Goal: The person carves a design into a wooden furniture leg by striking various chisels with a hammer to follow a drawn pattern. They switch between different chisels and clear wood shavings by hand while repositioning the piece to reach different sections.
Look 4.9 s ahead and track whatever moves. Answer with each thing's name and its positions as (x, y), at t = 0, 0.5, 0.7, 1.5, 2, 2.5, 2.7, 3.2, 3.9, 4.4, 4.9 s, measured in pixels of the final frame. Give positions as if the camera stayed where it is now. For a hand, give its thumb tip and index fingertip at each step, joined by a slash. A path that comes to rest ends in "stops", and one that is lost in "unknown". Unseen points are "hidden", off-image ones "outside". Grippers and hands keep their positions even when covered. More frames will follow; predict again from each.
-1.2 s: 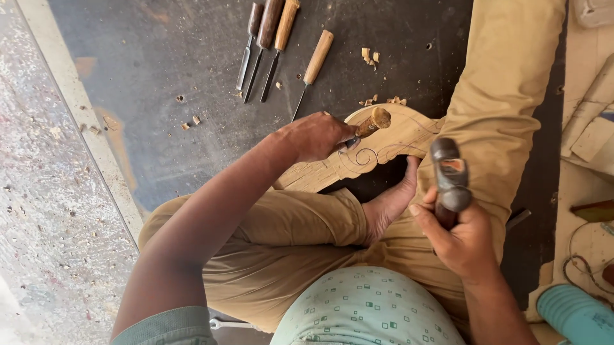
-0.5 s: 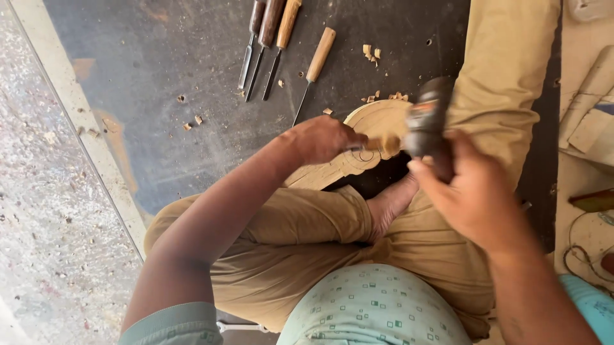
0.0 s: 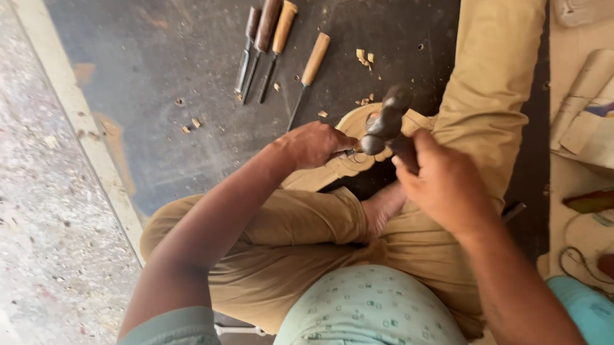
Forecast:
ball-peen hammer with wooden handle: (395, 137) (390, 148) (431, 124) (560, 179) (581, 190) (563, 135) (564, 218) (593, 195) (391, 141) (390, 138) (416, 128)
left hand: (340, 148)/(366, 142) (344, 153)/(361, 145) (341, 154)/(362, 144) (344, 153)/(357, 140) (344, 157)/(353, 143) (343, 157)/(360, 148) (345, 156)/(350, 149) (348, 157)/(358, 144) (348, 158)/(357, 149) (347, 158)/(352, 148) (352, 159)/(356, 148)
right hand: (399, 161)/(413, 153) (390, 165)/(402, 155) (426, 165)/(440, 157) (414, 164)/(425, 155) (433, 168)/(442, 166) (501, 176)/(523, 168) (481, 168)/(498, 160) (487, 158)/(512, 160) (397, 160)/(406, 154) (397, 162)/(411, 154) (411, 159)/(424, 147)

